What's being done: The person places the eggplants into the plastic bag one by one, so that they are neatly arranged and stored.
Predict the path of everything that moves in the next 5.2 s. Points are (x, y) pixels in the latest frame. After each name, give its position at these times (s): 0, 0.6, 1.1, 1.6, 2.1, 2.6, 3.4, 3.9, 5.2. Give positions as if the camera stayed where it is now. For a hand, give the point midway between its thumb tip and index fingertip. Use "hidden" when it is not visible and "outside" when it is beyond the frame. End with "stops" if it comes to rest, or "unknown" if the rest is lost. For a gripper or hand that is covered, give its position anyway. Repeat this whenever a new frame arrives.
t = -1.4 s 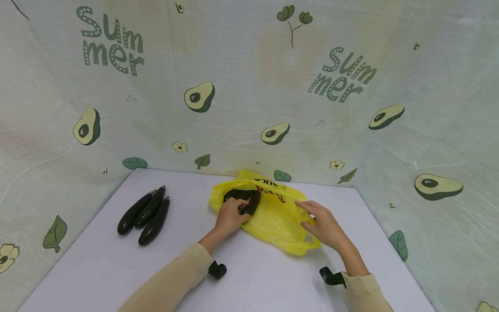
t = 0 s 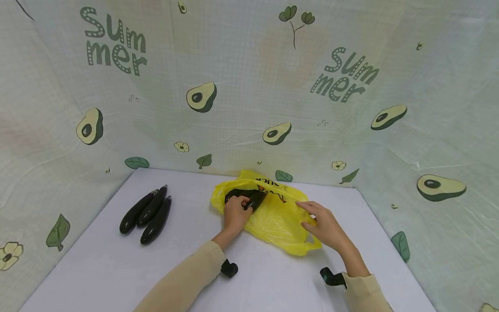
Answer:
left hand: (252, 207) (249, 206) (235, 205) (215, 203) (193, 207) (170, 215) (157, 225) (155, 228) (154, 229)

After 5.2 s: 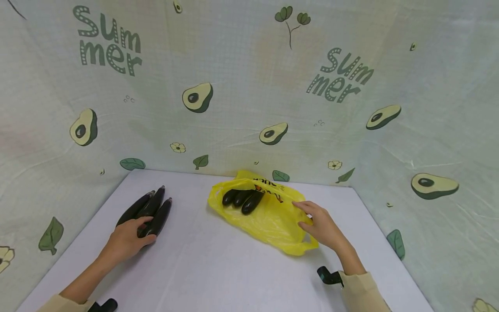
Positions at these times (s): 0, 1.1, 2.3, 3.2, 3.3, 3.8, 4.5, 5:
dark purple eggplant: (157, 222) (168, 219) (197, 218) (201, 219) (202, 219) (211, 220) (237, 215) (250, 211)
left hand: (150, 231) (161, 230) (190, 228) (195, 229) (195, 229) (203, 230) (231, 224) (246, 219)

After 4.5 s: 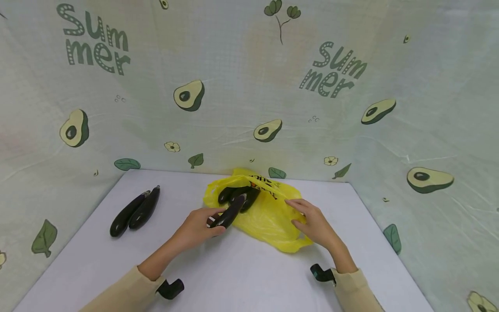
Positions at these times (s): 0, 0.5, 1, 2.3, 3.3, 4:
dark purple eggplant: (229, 214) (243, 209) (253, 205) (256, 205) stops
left hand: (226, 222) (241, 217) (251, 212) (256, 212) stops

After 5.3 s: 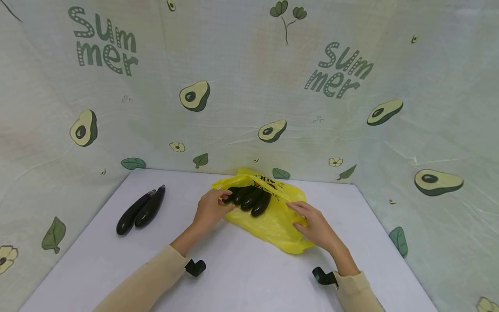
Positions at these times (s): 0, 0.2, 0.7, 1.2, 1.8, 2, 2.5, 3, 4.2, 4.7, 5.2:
dark purple eggplant: (151, 207) (151, 207) (151, 207) (151, 207) (151, 207) (154, 205) (155, 207) (156, 209) (177, 204) (192, 203) (208, 208)
left hand: (233, 202) (219, 199) (181, 199) (159, 204) (152, 209) (153, 210) (153, 212) (154, 215) (169, 213) (184, 213) (200, 218)

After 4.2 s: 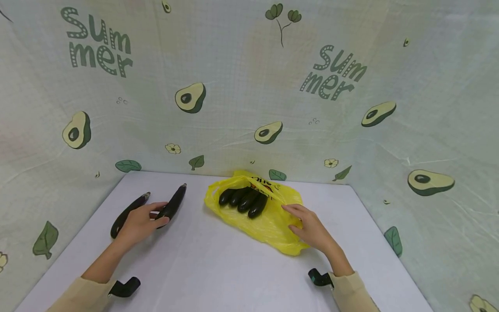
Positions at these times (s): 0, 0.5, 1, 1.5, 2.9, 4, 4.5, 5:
dark purple eggplant: (172, 206) (188, 206) (204, 211) (226, 213) (261, 216) (264, 214) stops
left hand: (165, 215) (180, 215) (196, 220) (219, 223) (258, 222) stops

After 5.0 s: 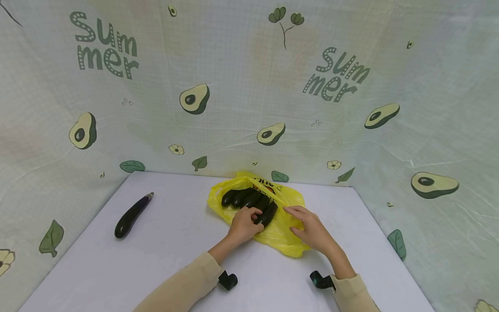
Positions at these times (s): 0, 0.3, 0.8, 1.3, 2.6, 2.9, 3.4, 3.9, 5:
left hand: (263, 223) (264, 222) (266, 219) (268, 217) (208, 205) (183, 206) (147, 212) (132, 214) (131, 222)

